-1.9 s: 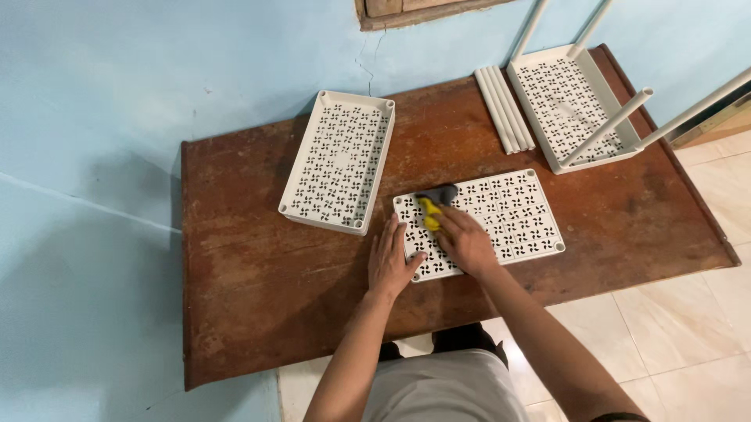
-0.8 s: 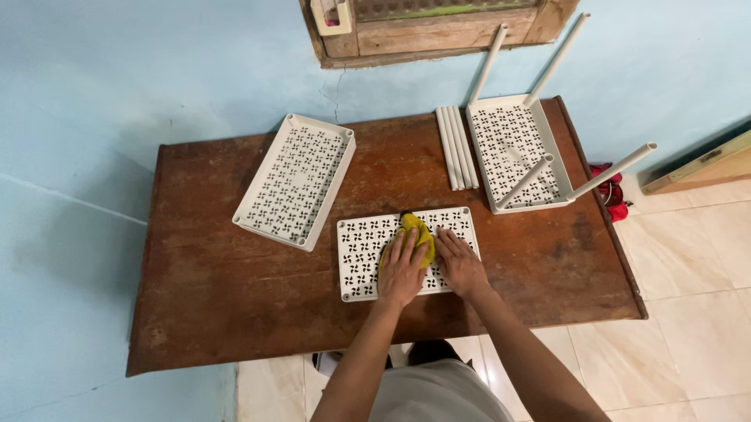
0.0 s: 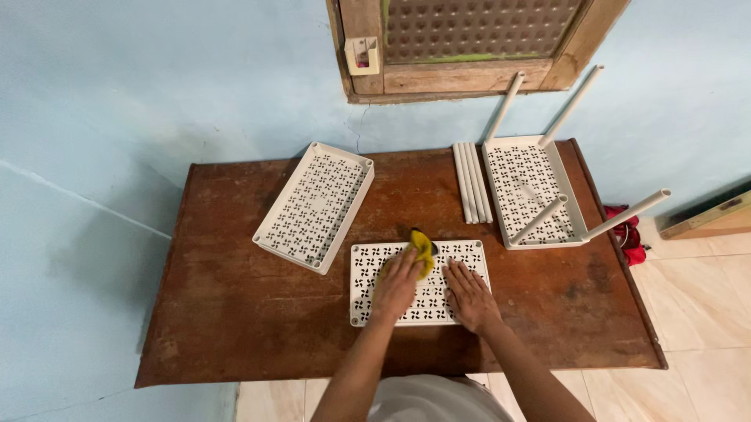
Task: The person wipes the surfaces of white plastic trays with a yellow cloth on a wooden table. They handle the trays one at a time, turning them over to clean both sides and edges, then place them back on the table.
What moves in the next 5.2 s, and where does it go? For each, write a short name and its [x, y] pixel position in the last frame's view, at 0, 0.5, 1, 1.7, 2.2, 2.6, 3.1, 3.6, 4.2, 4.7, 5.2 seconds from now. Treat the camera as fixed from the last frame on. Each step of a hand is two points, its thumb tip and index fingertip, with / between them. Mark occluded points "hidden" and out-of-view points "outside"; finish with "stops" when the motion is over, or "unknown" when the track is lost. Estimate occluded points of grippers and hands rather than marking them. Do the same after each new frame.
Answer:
yellow cloth with dark edging: [420, 253] [404, 267] [366, 263] [365, 275] [426, 262] [363, 256] [408, 252] [366, 282] [432, 282] [368, 275] [457, 290]
left hand: [405, 277]/[420, 258] [428, 283]/[419, 261] [370, 284]/[370, 265] [372, 289]/[380, 276] [439, 281]/[445, 261] [381, 265]/[380, 246] [420, 268]/[427, 251] [396, 299]/[395, 280] [383, 300]/[385, 272] [358, 314]/[356, 272] [358, 315]/[357, 278]
right hand: [446, 290]/[445, 265] [447, 291]/[447, 264] [445, 288]/[445, 261] [449, 294]/[447, 263] [447, 288]/[463, 248] [447, 292]/[463, 257] [449, 292]/[461, 257] [450, 289]/[465, 256] [440, 301]/[442, 273] [359, 293]/[373, 262] [446, 300]/[463, 276]

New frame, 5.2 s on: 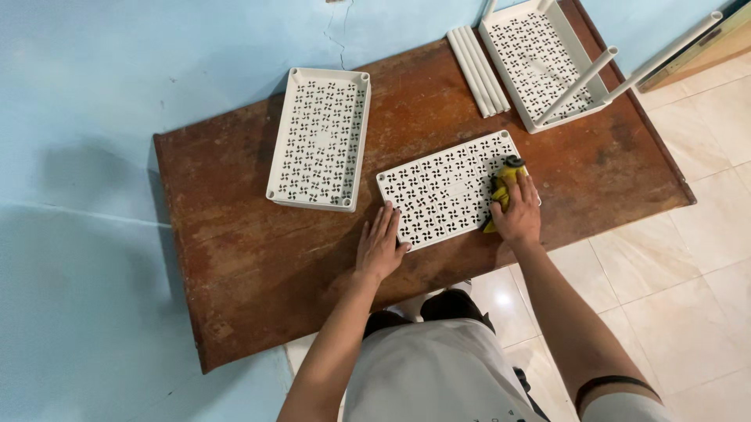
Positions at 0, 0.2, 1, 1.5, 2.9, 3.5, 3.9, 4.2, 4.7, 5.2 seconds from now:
yellow cloth with dark edging: [505, 190] [441, 208] [405, 225] [519, 207] [504, 160] [524, 168] [493, 195] [530, 189] [501, 213] [554, 189]
left hand: [410, 245]/[397, 209] [410, 246]/[394, 206] [412, 260]/[396, 207] [423, 252]/[399, 208] [476, 216]/[441, 158] [475, 218]/[440, 162] [463, 205]/[443, 169] [432, 219]/[414, 202] [433, 247]/[405, 230] [431, 240]/[417, 228]
right hand: [495, 203]/[508, 174] [438, 226]/[443, 197] [418, 245]/[415, 217] [518, 216]/[527, 193] [500, 148]/[502, 130] [522, 157]/[517, 139] [482, 215]/[469, 195] [535, 206]/[525, 190] [501, 230]/[487, 217] [559, 190]/[560, 171]

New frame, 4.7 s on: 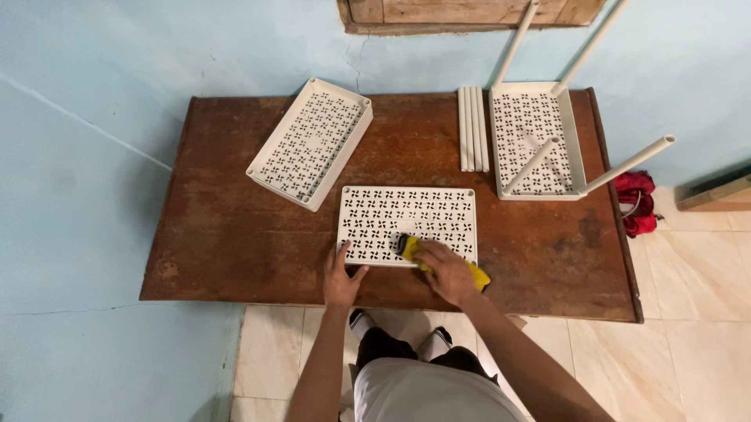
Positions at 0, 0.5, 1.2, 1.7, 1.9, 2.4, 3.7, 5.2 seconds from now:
white perforated plastic tray: [407, 225] [408, 228] [407, 250] [399, 249] [407, 249] [406, 240] [398, 216] [406, 236]
yellow cloth with dark edging: [432, 257] [481, 249] [399, 236] [444, 231] [437, 237] [373, 230] [456, 202] [465, 239]
left hand: [367, 268]/[347, 243] [353, 253]/[343, 238] [343, 243]/[336, 231] [334, 248]/[332, 229] [336, 247]/[333, 228] [336, 244]/[333, 226] [432, 189]/[417, 172] [390, 219]/[379, 198]
right hand: [428, 272]/[418, 255] [483, 251]/[490, 235] [391, 252]/[399, 228] [442, 247]/[450, 226] [428, 244]/[442, 226] [368, 245]/[375, 222] [466, 205]/[467, 184] [462, 228]/[467, 227]

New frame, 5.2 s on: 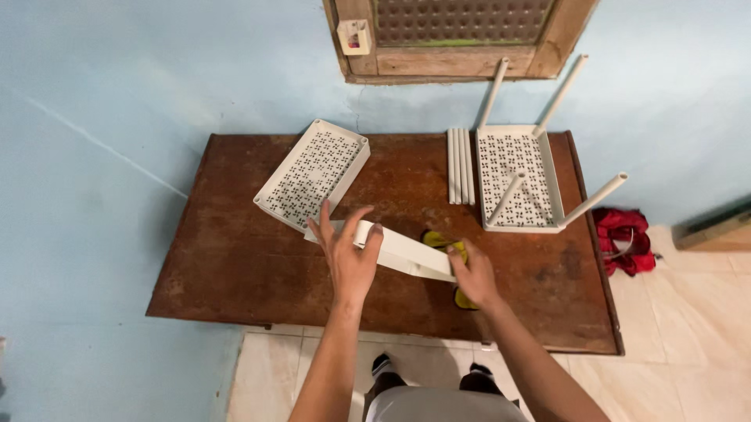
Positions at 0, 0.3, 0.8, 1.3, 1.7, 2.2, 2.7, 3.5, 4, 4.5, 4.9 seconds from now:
white perforated plastic tray: [397, 252] [399, 264] [409, 305] [409, 373] [417, 409] outside outside [625, 366] [601, 297] [570, 264] [575, 230]
yellow cloth with dark edging: [453, 258] [431, 259] [434, 295] [411, 341] outside outside outside [626, 358] [598, 252] [600, 260] [625, 243]
left hand: [379, 232]/[370, 214] [408, 253]/[387, 226] [445, 325]/[391, 295] outside/[368, 410] outside outside outside outside [632, 398]/[565, 355] [543, 357]/[505, 304] [525, 317]/[503, 263]
right hand: [450, 247]/[456, 247] [440, 268]/[432, 251] [449, 309]/[434, 288] [414, 363]/[400, 332] outside outside outside [627, 376]/[616, 358] [603, 261]/[589, 242] [594, 268]/[590, 251] [615, 252]/[615, 235]

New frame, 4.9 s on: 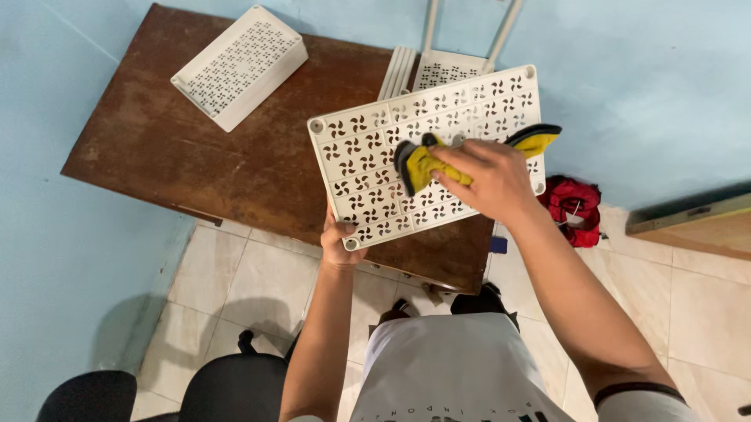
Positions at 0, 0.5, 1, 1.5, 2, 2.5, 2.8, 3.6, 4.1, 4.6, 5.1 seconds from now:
white perforated plastic tray: [429, 156] [437, 125] [434, 101] [458, 90] [468, 101] [461, 114] [452, 108] [464, 124] [464, 119] [458, 118] [470, 129]
yellow cloth with dark edging: [444, 164] [484, 126] [475, 113] [509, 98] [523, 103] [520, 110] [508, 109] [507, 130] [538, 113] [539, 115] [546, 123]
left hand: [351, 230]/[352, 177] [345, 201]/[352, 147] [343, 182]/[355, 127] [360, 167]/[375, 111] [374, 172]/[390, 119] [367, 173]/[386, 125] [358, 170]/[378, 123] [371, 177]/[393, 130] [369, 174]/[388, 128] [370, 176]/[388, 131] [383, 192]/[403, 144]
right hand: [433, 174]/[435, 153] [473, 135]/[481, 113] [465, 122]/[473, 97] [493, 106]/[507, 81] [503, 103]/[518, 86] [497, 117]/[511, 98] [499, 114]/[509, 95] [498, 134]/[508, 118] [534, 118]/[549, 98] [533, 123]/[543, 107] [533, 132]/[545, 118]

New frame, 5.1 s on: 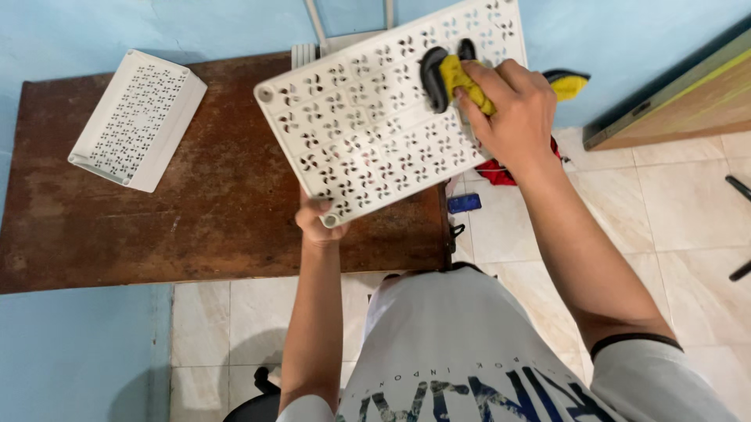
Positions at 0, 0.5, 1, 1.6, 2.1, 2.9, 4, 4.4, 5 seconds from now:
white perforated plastic tray: [397, 109] [424, 151] [328, 222] [265, 208] [267, 180] [216, 150] [228, 152] [235, 162] [202, 155]
yellow cloth with dark edging: [468, 82] [487, 106] [390, 189] [320, 204] [330, 193] [261, 117] [327, 184] [251, 136] [205, 130]
left hand: [331, 204]/[334, 146] [346, 237]/[339, 172] [253, 271]/[273, 213] [225, 250]/[250, 225] [232, 203]/[239, 158] [217, 149]/[216, 117] [221, 146]/[225, 112] [227, 159]/[223, 128] [168, 147]/[183, 115]
right hand: [458, 96]/[466, 78] [479, 114]/[481, 93] [381, 190]/[388, 171] [323, 184]/[324, 180] [330, 168]/[328, 164] [268, 116]/[271, 112] [332, 185]/[325, 163] [238, 155]/[226, 126] [190, 146]/[178, 119]

